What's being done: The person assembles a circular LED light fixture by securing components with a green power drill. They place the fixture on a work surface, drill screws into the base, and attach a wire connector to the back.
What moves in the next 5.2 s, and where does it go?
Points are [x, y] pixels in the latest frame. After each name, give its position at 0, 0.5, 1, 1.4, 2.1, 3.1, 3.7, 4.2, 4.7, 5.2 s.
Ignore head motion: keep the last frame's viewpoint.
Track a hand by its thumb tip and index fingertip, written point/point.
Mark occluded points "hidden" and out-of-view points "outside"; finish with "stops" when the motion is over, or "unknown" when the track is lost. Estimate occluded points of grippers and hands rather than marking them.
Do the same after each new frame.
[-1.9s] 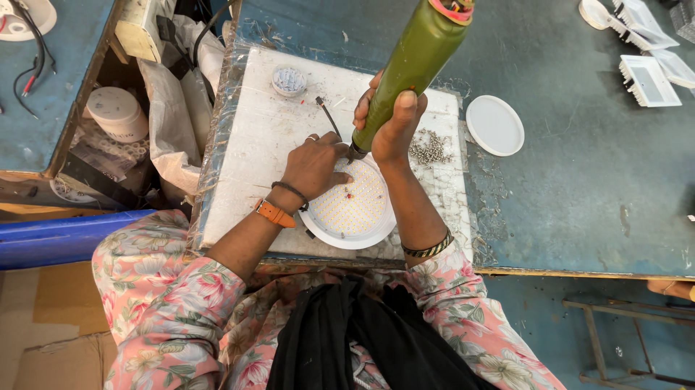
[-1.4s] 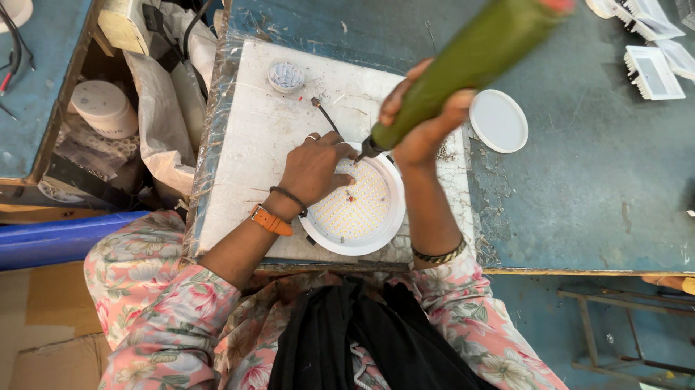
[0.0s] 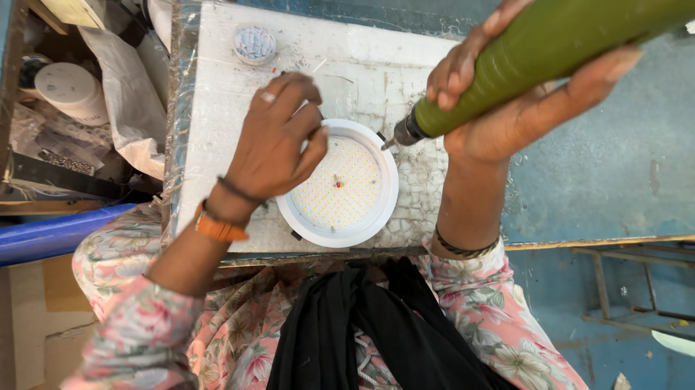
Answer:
green electric screwdriver: [532, 56] [514, 101] [493, 95] [414, 74] [383, 58] [496, 61] [532, 97] [515, 64] [520, 42] hidden
round white LED light fixture with black cable: [337, 183] [337, 183] [337, 183] [337, 183] [329, 182] [319, 188] [319, 188] [319, 188] [319, 188] [326, 177]
left hand: [327, 136]/[316, 129] [341, 191]/[326, 188] [334, 187]/[321, 185] [304, 213]/[297, 175] [304, 192]/[298, 168] [314, 187]/[317, 182] [320, 181]/[314, 180] [320, 201]/[326, 197] [306, 162]/[303, 151] [276, 160]/[277, 144]
right hand: [649, 84]/[490, 40] [615, 154]/[446, 112] [577, 161]/[426, 104] [466, 134]/[357, 86] [416, 106]/[328, 78] [609, 82]/[466, 53] [620, 144]/[484, 103] [637, 76]/[515, 41] [640, 18]/outside [334, 225]/[318, 193]

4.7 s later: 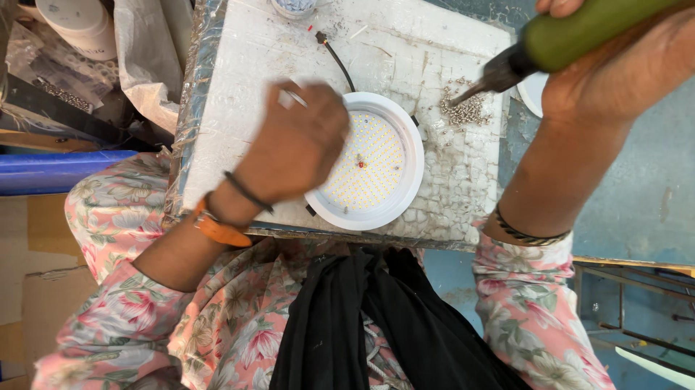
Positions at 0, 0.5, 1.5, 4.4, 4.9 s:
green electric screwdriver: [586, 28] hidden hidden [475, 3] [519, 99]
left hand: [333, 134]/[331, 123] [302, 129]/[304, 112] [310, 143]/[313, 121] [288, 115]/[272, 117] [322, 193]/[300, 190]
right hand: outside [354, 204]/[339, 170] [349, 213]/[329, 185] outside [665, 165]/[544, 6]

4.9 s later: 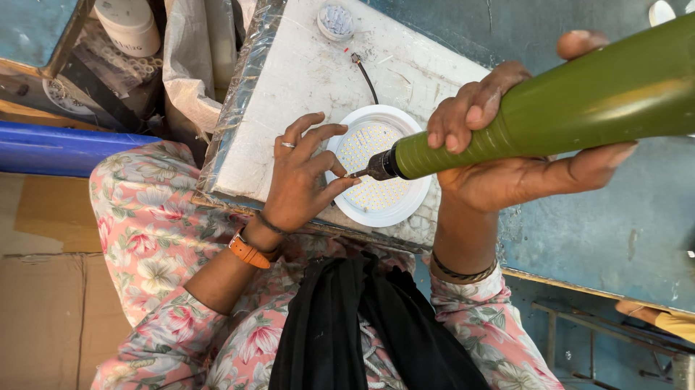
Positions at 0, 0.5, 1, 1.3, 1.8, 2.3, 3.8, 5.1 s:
green electric screwdriver: [543, 110] [533, 108] [502, 82] [473, 81] [420, 62] [526, 78] [565, 67] [541, 173]
left hand: [353, 185]/[336, 179] [354, 179]/[343, 173] [343, 173]/[342, 156] [341, 170]/[341, 151] [343, 173]/[338, 155] [349, 178]/[355, 160] [378, 151]/[370, 147] [356, 185]/[366, 198]
right hand: [641, 163]/[567, 49] [608, 157]/[537, 58] [517, 129]/[471, 48] [488, 124]/[446, 49] [441, 100]/[398, 26] [573, 104]/[509, 39] [639, 90]/[557, 22] [575, 219]/[519, 138]

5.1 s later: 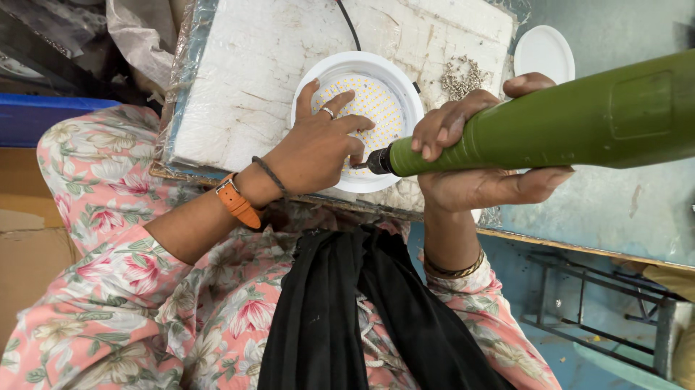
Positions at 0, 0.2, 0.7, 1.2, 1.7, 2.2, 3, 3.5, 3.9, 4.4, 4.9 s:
green electric screwdriver: [538, 130] [535, 134] [513, 155] [659, 48] [642, 44] [680, 36] outside outside outside outside outside
left hand: [337, 157]/[349, 171] [338, 156]/[350, 170] [340, 147]/[360, 137] [395, 58]/[385, 54] [400, 71]/[406, 71] [409, 22]/[399, 22] [362, 117]/[349, 113] [361, 114]/[351, 108] [347, 114]/[348, 87] [347, 112]/[352, 63] [349, 114]/[354, 62]
right hand: [575, 182]/[512, 91] [568, 194]/[507, 101] [524, 212]/[474, 116] outside/[625, 24] [661, 87]/[599, 29] outside/[618, 17] [653, 39]/outside [632, 32]/outside outside outside outside

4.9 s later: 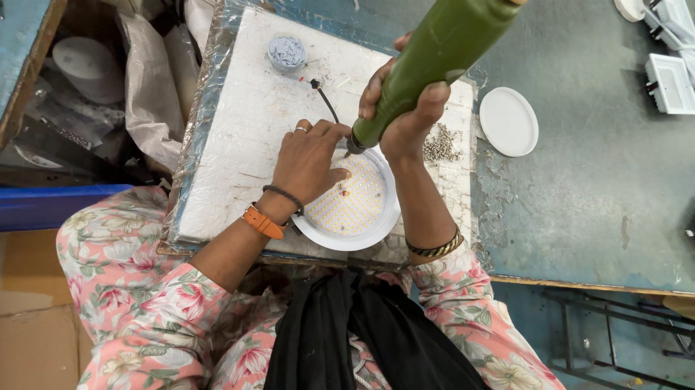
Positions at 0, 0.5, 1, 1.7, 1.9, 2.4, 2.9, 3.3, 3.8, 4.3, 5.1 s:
green electric screwdriver: [426, 63] [555, 130] [529, 151] [528, 188] [520, 195] [528, 163] [475, 134] [462, 127] [450, 147] [510, 188] [494, 231]
round white LED light fixture with black cable: [343, 194] [349, 195] [352, 193] [353, 172] [348, 164] [339, 173] [319, 183] [314, 185] [314, 181] [319, 179] [322, 172]
left hand: [345, 176]/[347, 134] [329, 153]/[337, 136] [329, 151]/[337, 135] [332, 149]/[340, 135] [332, 149]/[338, 133] [329, 175]/[311, 141] [321, 170]/[330, 153] [320, 171]/[330, 154] [320, 169]/[330, 151] [327, 168]/[327, 146] [332, 164]/[330, 139]
right hand: [443, 89]/[397, 47] [577, 159]/[523, 104] [550, 189]/[500, 131] [546, 229]/[510, 154] [548, 233]/[510, 160] [580, 195]/[533, 117] [548, 167]/[485, 89] [514, 159]/[453, 88] [501, 178]/[424, 122] [607, 225]/[527, 141] [557, 256]/[491, 202]

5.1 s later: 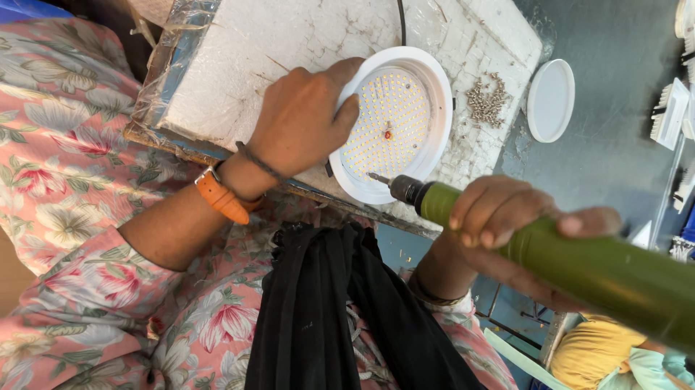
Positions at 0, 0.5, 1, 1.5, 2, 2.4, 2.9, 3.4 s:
green electric screwdriver: [548, 258] [527, 279] outside outside outside [671, 99] hidden hidden
round white LED light fixture with black cable: [389, 127] [391, 130] [376, 104] outside outside [390, 137] [363, 134] [373, 115]
left hand: [355, 95]/[362, 57] [353, 105]/[363, 65] [342, 52]/[327, 40] outside outside [347, 120]/[379, 118] [315, 170]/[344, 150] [353, 200]/[362, 136]
right hand: [610, 307]/[571, 231] [567, 328]/[568, 274] outside outside outside outside [577, 79]/[645, 58] [402, 175]/[413, 158]

